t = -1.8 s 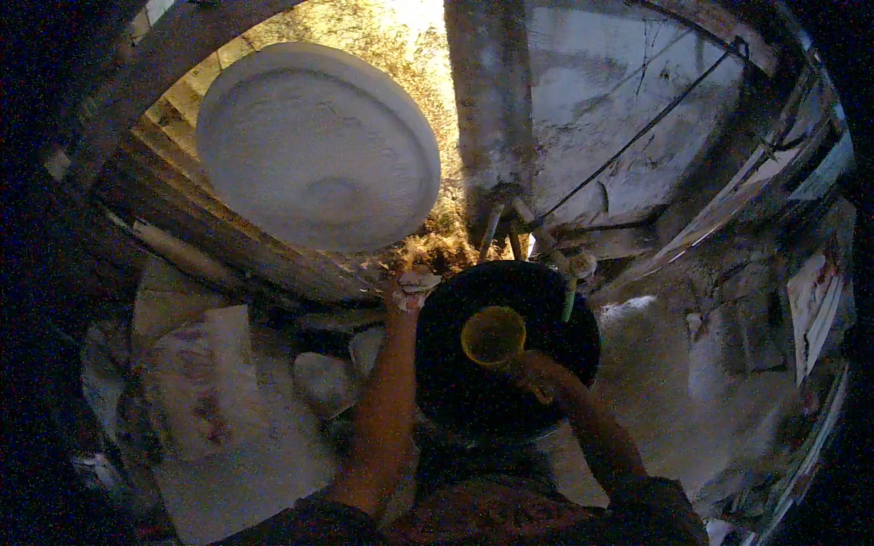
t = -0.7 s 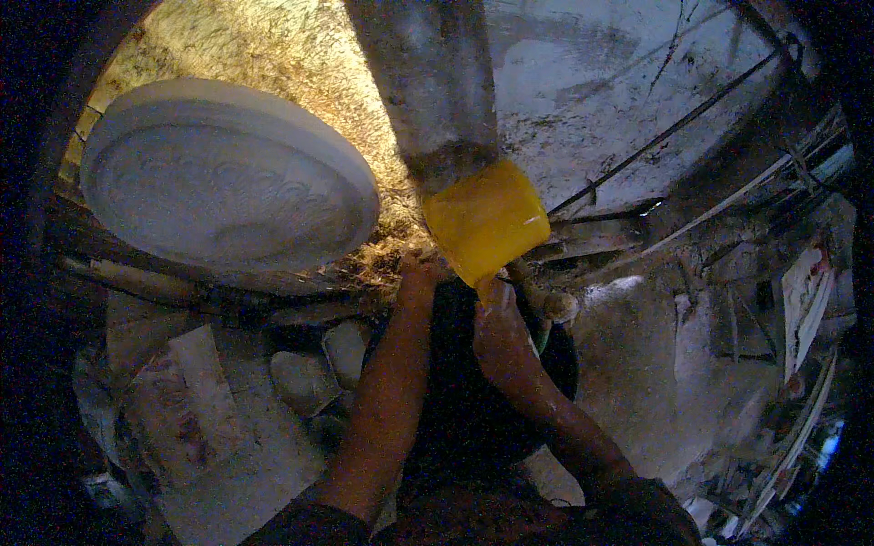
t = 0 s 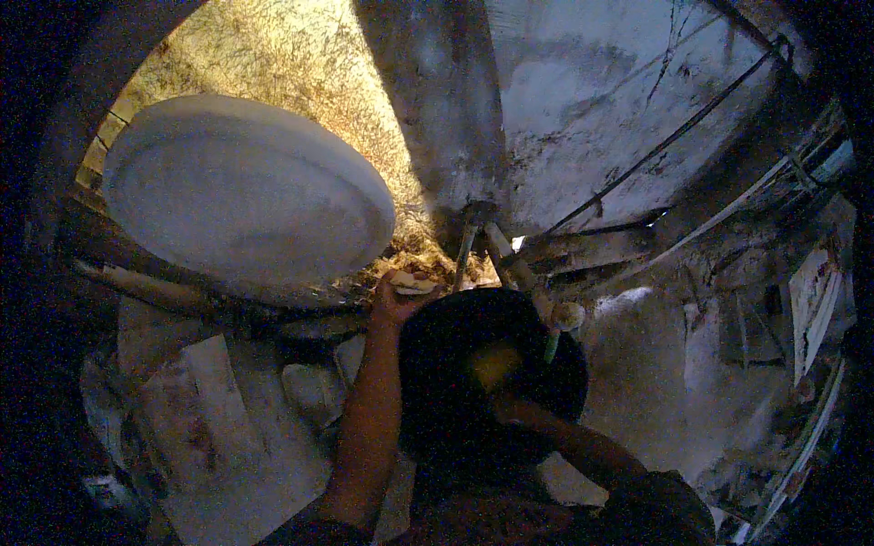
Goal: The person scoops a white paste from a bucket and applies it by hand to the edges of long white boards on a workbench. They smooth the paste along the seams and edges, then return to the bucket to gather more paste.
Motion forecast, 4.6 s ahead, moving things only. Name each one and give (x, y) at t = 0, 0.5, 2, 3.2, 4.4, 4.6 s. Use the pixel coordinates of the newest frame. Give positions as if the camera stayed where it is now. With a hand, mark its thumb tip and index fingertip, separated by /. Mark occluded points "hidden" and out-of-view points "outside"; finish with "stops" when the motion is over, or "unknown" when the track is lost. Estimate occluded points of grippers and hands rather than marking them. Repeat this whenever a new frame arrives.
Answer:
yellow plastic water dipper: (494, 366) (465, 306) (416, 384) (319, 300) (418, 405) (405, 398)
small round plaster-coated scraper: (412, 285) hidden (347, 373) (273, 297) (386, 383) (396, 381)
left hand: (392, 269)/(407, 272) (397, 268)/(408, 273) (338, 373)/(343, 366) (326, 308)/(254, 290) (398, 403)/(388, 381) (393, 394)/(385, 375)
right hand: (482, 405)/(477, 397) (475, 386)/(478, 377) (455, 437)/(446, 413) (382, 263)/(379, 273) (376, 347)/(375, 338) (318, 350)/(317, 342)

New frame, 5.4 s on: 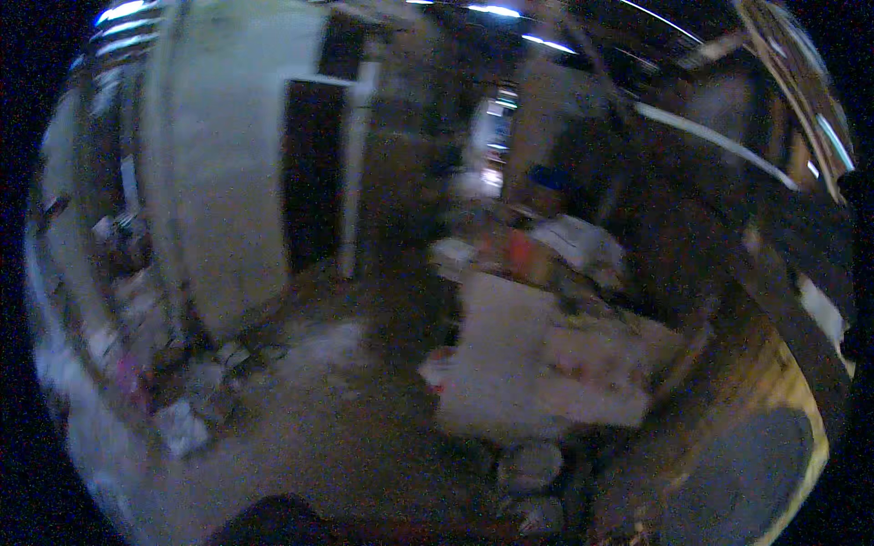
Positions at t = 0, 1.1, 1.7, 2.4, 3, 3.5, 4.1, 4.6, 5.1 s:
right hand: (505, 471)/(510, 463) (108, 494)/(108, 490) unknown

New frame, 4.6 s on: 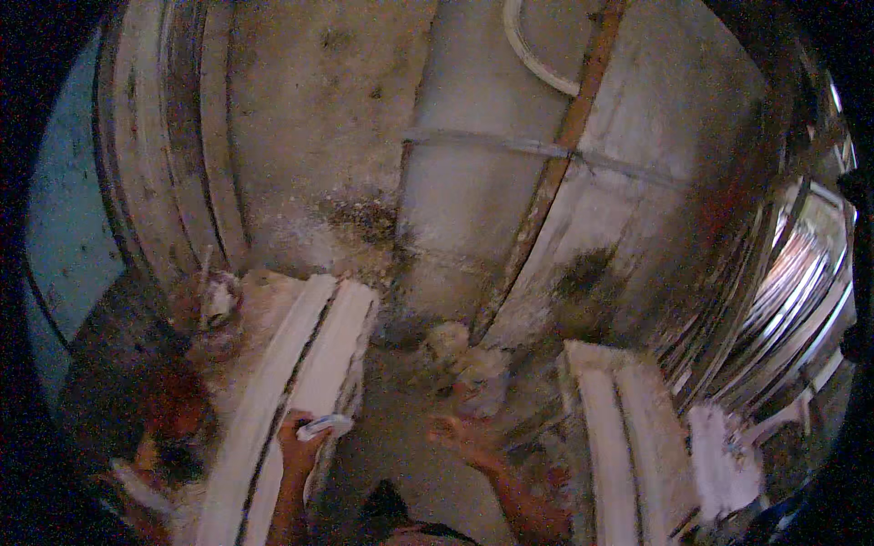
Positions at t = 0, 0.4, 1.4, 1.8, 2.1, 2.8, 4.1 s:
small round plaster-coated scraper: (325, 427) (432, 328) (428, 274) (427, 258) (419, 256) hidden hidden
left hand: (327, 430)/(311, 417) (424, 326)/(414, 302) (301, 440)/(286, 444) (262, 440)/(254, 441) (247, 427)/(242, 428) (240, 423)/(238, 427) (215, 480)/(215, 480)
right hand: (434, 436)/(434, 418) (440, 314)/(422, 309) (401, 255)/(405, 250) (407, 265)/(414, 258) (396, 269)/(404, 263) (355, 277)/(362, 271) (274, 367)/(277, 360)

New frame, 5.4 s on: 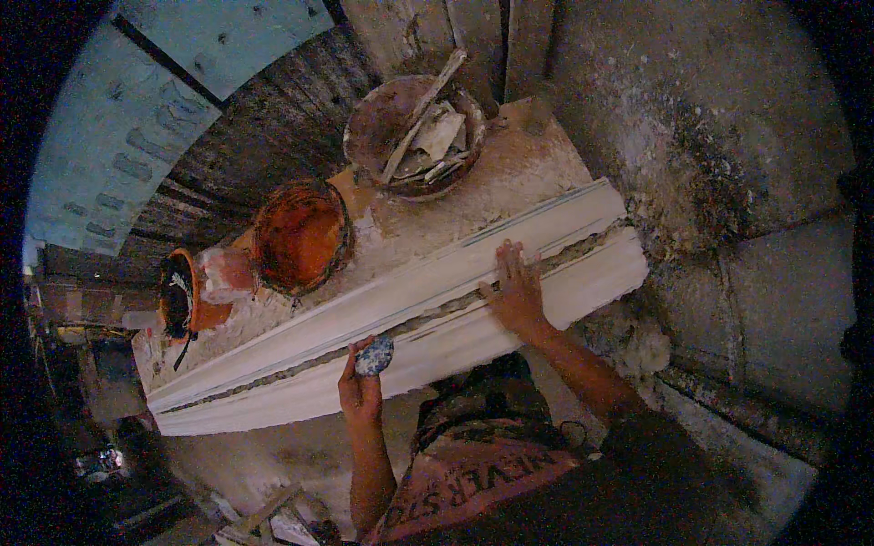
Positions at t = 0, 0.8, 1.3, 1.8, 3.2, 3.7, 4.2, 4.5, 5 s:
small round plaster-coated scraper: (374, 355) (363, 363) (424, 347) (620, 215) (345, 344) (362, 356) (643, 235) (631, 227) (592, 253)
lump of white plaster paste: hidden hidden hidden hidden (308, 372) (345, 339) (337, 343) (317, 354) (288, 384)
left hand: (352, 353)/(361, 346) (356, 377)/(348, 358) (401, 344)/(399, 327) (423, 299)/(423, 296) (293, 364)/(303, 357) (325, 320)/(332, 320) (320, 322)/(328, 319) (286, 332)/(302, 341) (267, 359)/(275, 373)
right hand: (480, 288)/(500, 249) (396, 344)/(394, 310) (451, 352)/(427, 335) (616, 225)/(623, 219) (338, 350)/(356, 336) (386, 375)/(370, 353) (635, 240)/(650, 239) (626, 234)/(643, 235) (578, 257)/(594, 260)

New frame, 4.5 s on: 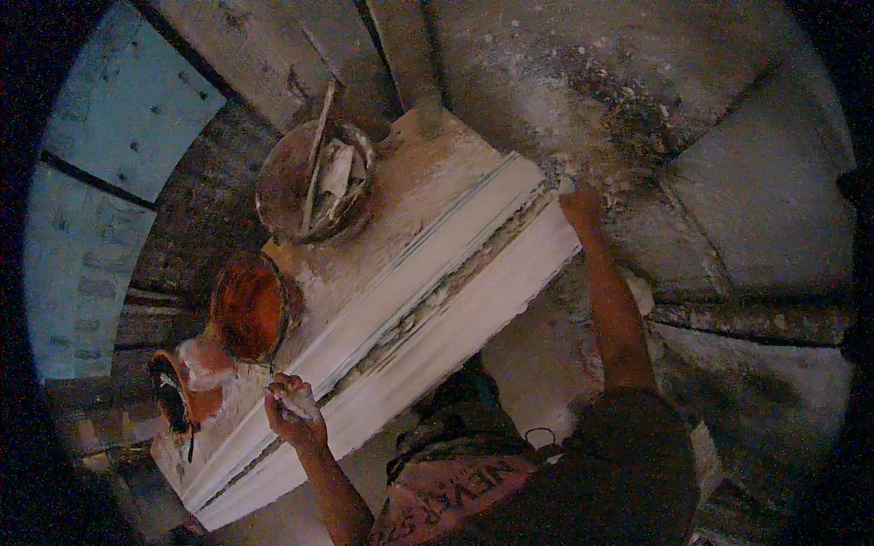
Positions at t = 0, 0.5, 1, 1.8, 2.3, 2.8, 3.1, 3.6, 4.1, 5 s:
small round plaster-coated scraper: (565, 186) (531, 224) (401, 339) (307, 428) (527, 159) (516, 159) (441, 224) (307, 344) (252, 415) (388, 277)
lump of white plaster paste: (298, 401) (288, 438) (299, 448) (285, 411) (287, 450) (286, 455) (288, 455) (270, 466) (268, 465) (288, 409)
left hand: (264, 389)/(280, 393) (262, 420)/(273, 431) (280, 435)/(284, 440) (276, 411)/(270, 401) (267, 444)/(266, 443) (265, 451)/(263, 449) (267, 449)/(266, 448) (254, 461)/(254, 458) (250, 461)/(253, 450) (264, 402)/(269, 403)
right hand: (562, 194)/(579, 189) (518, 233)/(534, 230) (392, 349)/(408, 345) (322, 434)/(308, 426) (520, 165)/(537, 160) (509, 165)/(526, 161) (438, 234)/(448, 220) (306, 353)/(314, 349) (252, 431)/(256, 410) (474, 214)/(470, 199)

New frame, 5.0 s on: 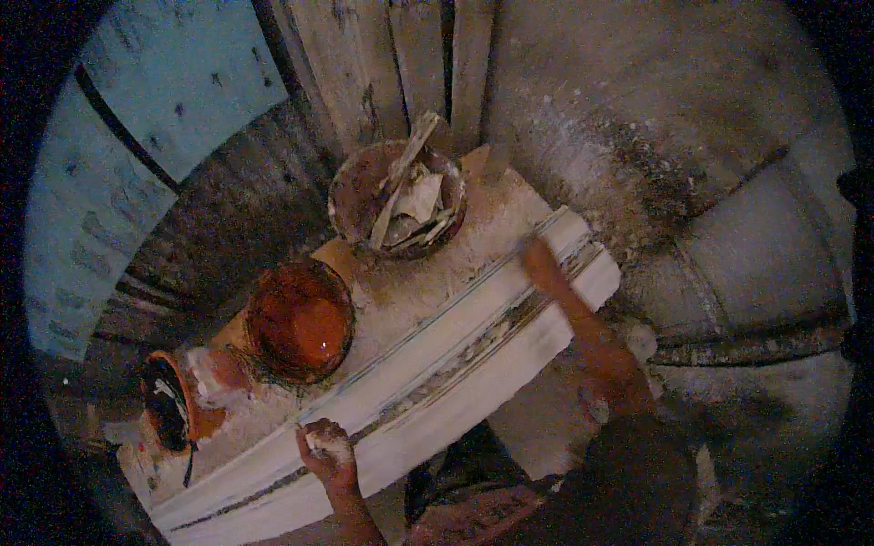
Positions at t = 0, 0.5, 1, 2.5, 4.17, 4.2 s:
small round plaster-coated scraper: (438, 310) (523, 241) (362, 347) (436, 397) (231, 529) (231, 528)
lump of white plaster paste: (325, 440) (319, 519) (272, 538) (254, 505) (234, 524) (232, 523)
left hand: (296, 430)/(303, 431) (267, 517)/(262, 509) (246, 535)/(240, 528) (239, 493)/(238, 494) (229, 518)/(231, 508) (229, 518)/(231, 507)
right hand: (520, 259)/(517, 244) (528, 244)/(528, 234) (366, 362)/(368, 355) (420, 402)/(435, 390) (242, 534)/(222, 519) (247, 536)/(225, 522)

